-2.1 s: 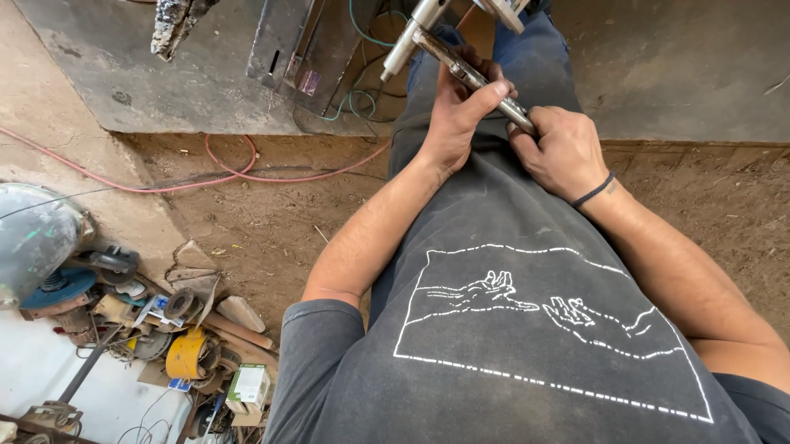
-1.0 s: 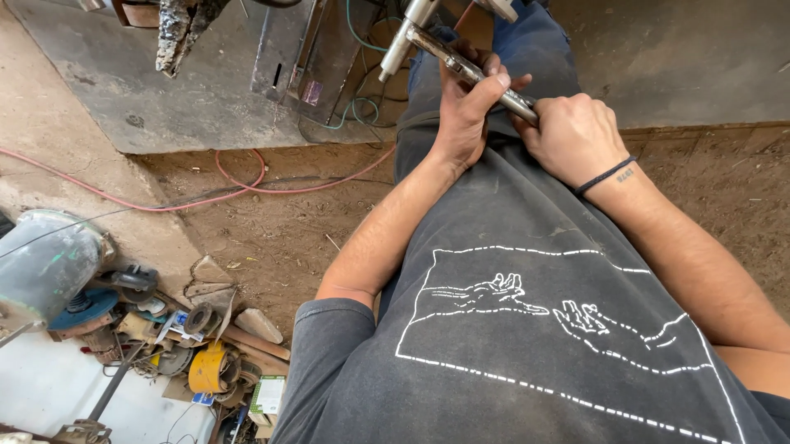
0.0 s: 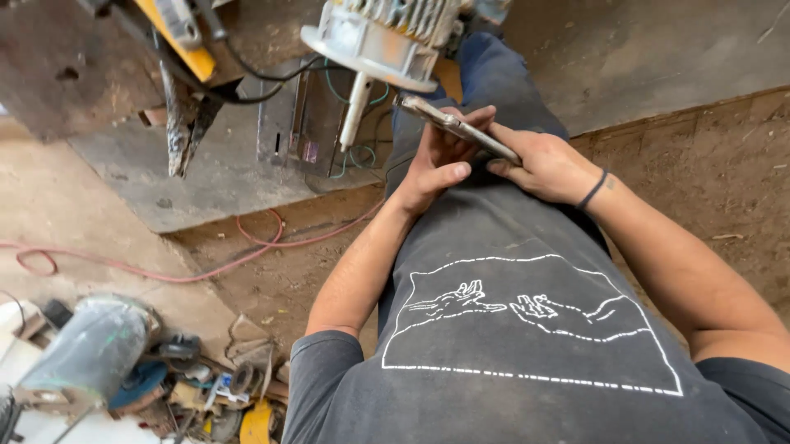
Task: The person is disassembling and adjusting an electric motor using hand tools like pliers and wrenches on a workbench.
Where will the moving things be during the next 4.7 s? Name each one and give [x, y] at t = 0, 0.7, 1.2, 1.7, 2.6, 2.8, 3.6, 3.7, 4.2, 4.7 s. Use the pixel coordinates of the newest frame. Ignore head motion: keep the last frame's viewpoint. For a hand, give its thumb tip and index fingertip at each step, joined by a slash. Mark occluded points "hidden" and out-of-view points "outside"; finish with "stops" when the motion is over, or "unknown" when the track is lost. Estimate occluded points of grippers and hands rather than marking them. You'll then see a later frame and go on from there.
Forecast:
metal locking pliers: [460, 128] outside outside outside outside outside outside outside hidden hidden
left hand: [474, 173]/[461, 119] [581, 84]/[567, 50] [625, 73]/[601, 47] [516, 119]/[506, 86] [339, 131]/[326, 123] [377, 115]/[356, 90] [371, 90]/[361, 83] [372, 93]/[362, 82] [356, 92]/[355, 77] [353, 99]/[346, 78]
right hand: [492, 168]/[487, 125] outside outside outside [364, 110]/[374, 97] [373, 75]/[375, 71] [357, 86]/[393, 72] [349, 99]/[384, 78] [343, 89]/[346, 84] [336, 98]/[357, 75]

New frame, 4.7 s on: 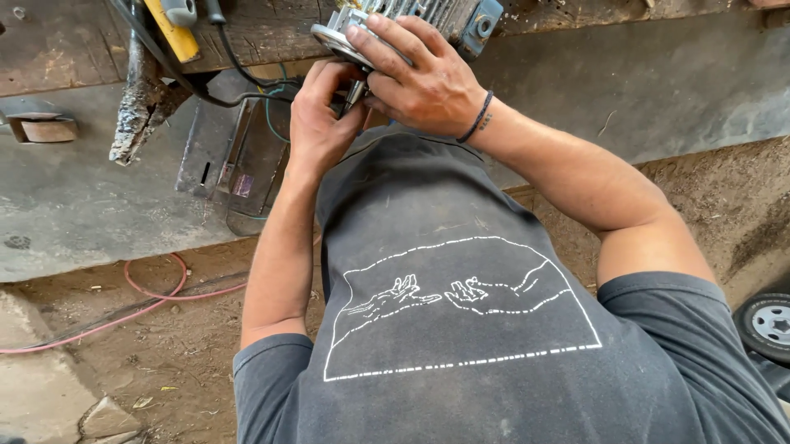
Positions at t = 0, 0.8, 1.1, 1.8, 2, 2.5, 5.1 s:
left hand: [363, 101]/[361, 80] [362, 104]/[348, 71] [373, 93]/[355, 62] [379, 90]/[364, 83] [376, 91]/[353, 52] [376, 92]/[361, 78] [373, 112]/[352, 81]
right hand: [357, 92]/[376, 75] [377, 73]/[367, 71] [364, 73]/[359, 62] [379, 81]/[350, 71] [372, 79]/[351, 63] [373, 77]/[353, 61] unknown

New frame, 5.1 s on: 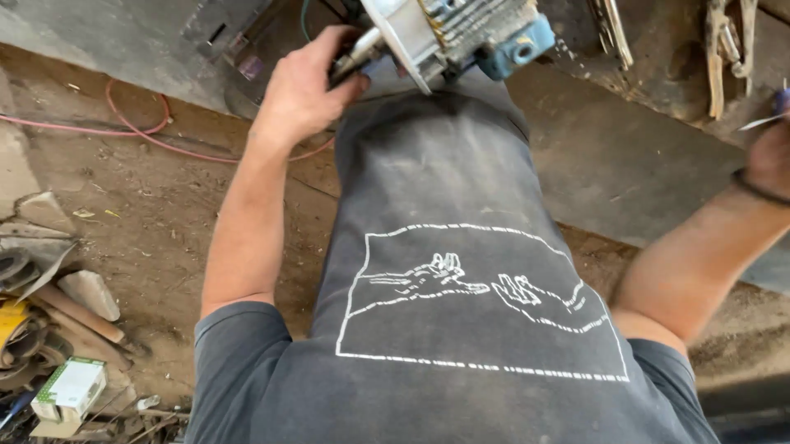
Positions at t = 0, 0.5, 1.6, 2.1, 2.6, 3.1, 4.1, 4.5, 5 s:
silver combination wrench: hidden [428, 121] [404, 103] [395, 114] [409, 104] [426, 90] [412, 115] [395, 115] [309, 88]
left hand: [362, 82]/[358, 39] [344, 93]/[352, 40] [364, 70]/[365, 64] [359, 89]/[372, 58] [363, 81]/[375, 67] [360, 91]/[371, 49] [351, 93]/[358, 71] [353, 80]/[361, 65] [319, 64]/[324, 60]

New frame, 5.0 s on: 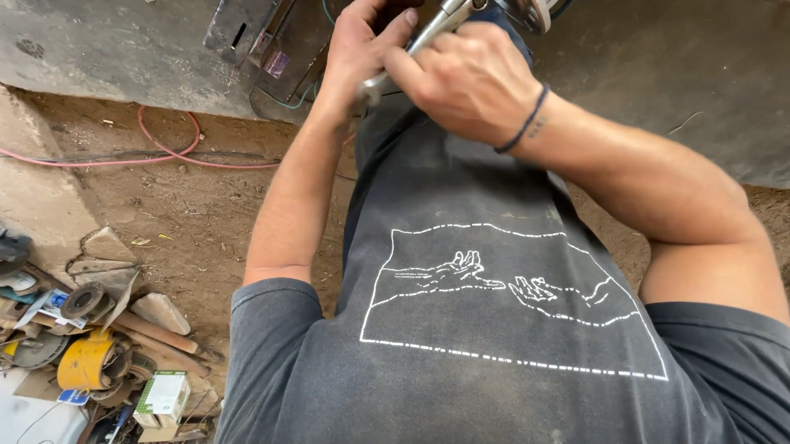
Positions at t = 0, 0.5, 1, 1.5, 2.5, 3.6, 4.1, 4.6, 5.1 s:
silver combination wrench: [417, 47] [487, 78] [547, 105] [540, 84] [518, 59] [435, 65] [449, 55] [463, 45] [477, 36]
left hand: [410, 20]/[413, 14] [441, 22]/outside [468, 19]/[468, 11] [470, 21]/[470, 12] [473, 18]/[467, 24] [469, 9]/[452, 32] unknown

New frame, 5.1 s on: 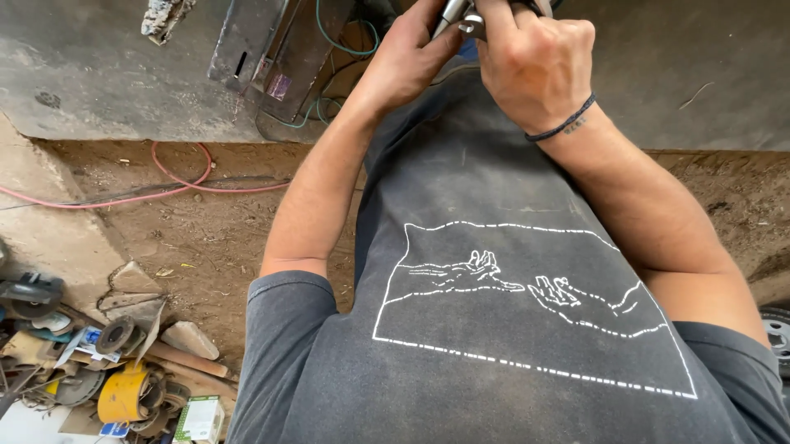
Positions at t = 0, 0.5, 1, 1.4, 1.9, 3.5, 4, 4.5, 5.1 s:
silver combination wrench: [476, 22] [532, 63] [566, 41] [554, 45] [556, 34] hidden hidden hidden [534, 65]
left hand: [460, 24]/[470, 6] [470, 27]/outside [457, 35]/outside [502, 12]/outside outside unknown
right hand: [498, 24]/[488, 6] [502, 79]/[537, 60] [574, 59]/[568, 36] [573, 98]/[544, 67] [570, 58]/[562, 37] outside outside unknown

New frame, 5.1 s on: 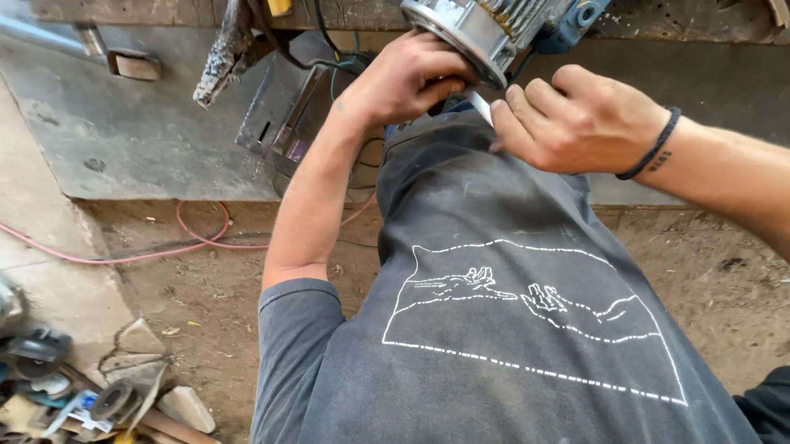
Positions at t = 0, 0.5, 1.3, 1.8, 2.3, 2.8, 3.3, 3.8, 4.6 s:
silver combination wrench: [485, 111] [485, 101] hidden hidden [514, 96] [481, 127] [481, 90] [479, 88] [458, 102]
left hand: [464, 86]/[468, 80] [490, 88]/[481, 85] [456, 79]/[461, 61] [446, 77]/[441, 84] [478, 107]/[479, 97] [470, 126]/[472, 100] [454, 76]/[445, 57] [455, 73]/[444, 72] [436, 53]/[446, 86]
right hand: [483, 128]/[522, 119] [466, 121]/[521, 136] [507, 70]/[494, 70] [502, 54]/[488, 60] [513, 99]/[502, 79] [497, 126]/[485, 120] [489, 96]/[486, 117] [488, 91]/[487, 127] [465, 101]/[461, 141]

